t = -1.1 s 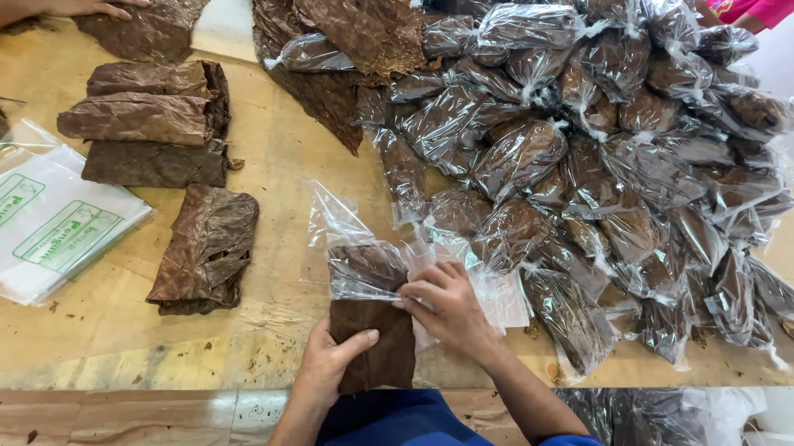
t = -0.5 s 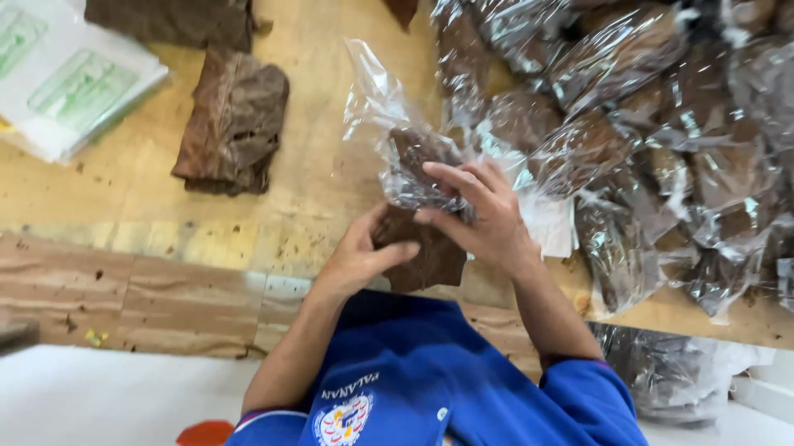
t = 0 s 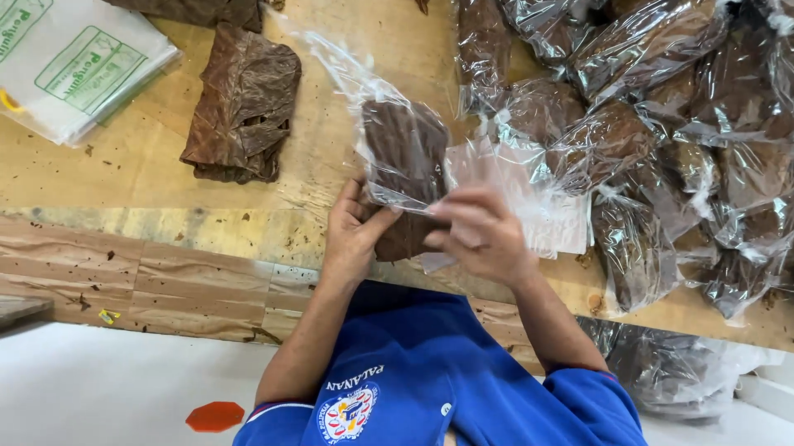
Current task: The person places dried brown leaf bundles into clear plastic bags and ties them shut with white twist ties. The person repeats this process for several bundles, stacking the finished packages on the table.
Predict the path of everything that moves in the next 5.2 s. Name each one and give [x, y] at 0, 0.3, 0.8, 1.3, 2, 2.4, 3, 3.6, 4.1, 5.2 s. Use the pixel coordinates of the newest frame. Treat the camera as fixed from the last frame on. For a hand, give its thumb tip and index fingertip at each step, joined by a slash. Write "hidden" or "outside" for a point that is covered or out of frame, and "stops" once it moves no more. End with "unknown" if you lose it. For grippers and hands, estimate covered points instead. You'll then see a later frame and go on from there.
folded brown leaf bundle: [404, 180] [404, 185] [395, 170] [398, 193] [454, 150] [455, 137] [462, 156] [432, 153] [462, 168] hidden
clear plastic bag: [385, 130] [391, 135] [397, 133] [394, 161] [457, 160] [463, 116] [485, 119] [448, 111] [489, 135] [501, 207]
left hand: [401, 207]/[387, 177] [397, 215]/[377, 171] [382, 185]/[357, 149] [383, 204]/[372, 196] [397, 131]/[384, 125] [407, 65]/[402, 63] [460, 130]/[451, 98] [456, 137]/[423, 106] [483, 163]/[465, 132] [553, 200]/[552, 203]
right hand: [433, 224]/[436, 204] [450, 191]/[452, 170] [421, 257]/[448, 234] [439, 224]/[460, 242] [516, 125]/[541, 127] [553, 53]/[581, 71] [626, 18]/outside [448, 155]/[454, 129] [493, 139]/[491, 132] [447, 195]/[442, 183]

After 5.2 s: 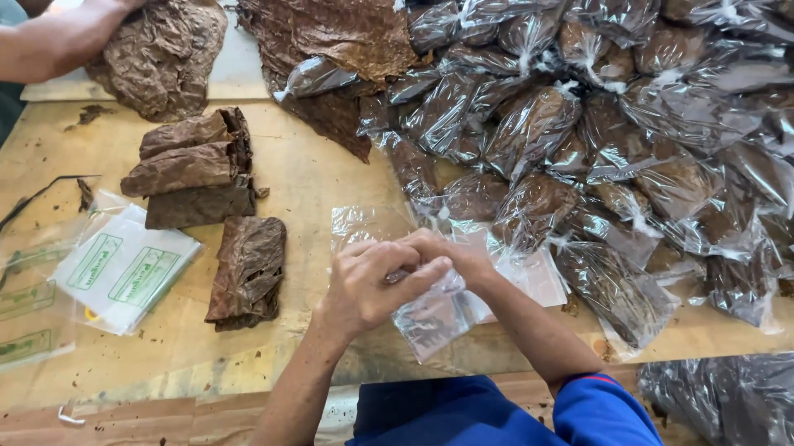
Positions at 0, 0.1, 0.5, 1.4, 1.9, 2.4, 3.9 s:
folded brown leaf bundle: hidden hidden [375, 326] [408, 309] [406, 305] [464, 353] [386, 174]
clear plastic bag: [428, 282] [432, 281] [387, 314] [414, 299] [415, 292] [462, 343] [389, 174]
left hand: [428, 266]/[437, 268] [445, 272]/[448, 268] [461, 253]/[446, 237] [420, 327]/[415, 278] [421, 316]/[417, 280] [430, 338]/[489, 313] [416, 278]/[425, 287]
right hand: [399, 286]/[398, 279] [400, 282]/[399, 278] [390, 274]/[378, 279] [406, 262]/[391, 282] [413, 247]/[400, 265] [445, 320]/[413, 286] [434, 251]/[424, 249]

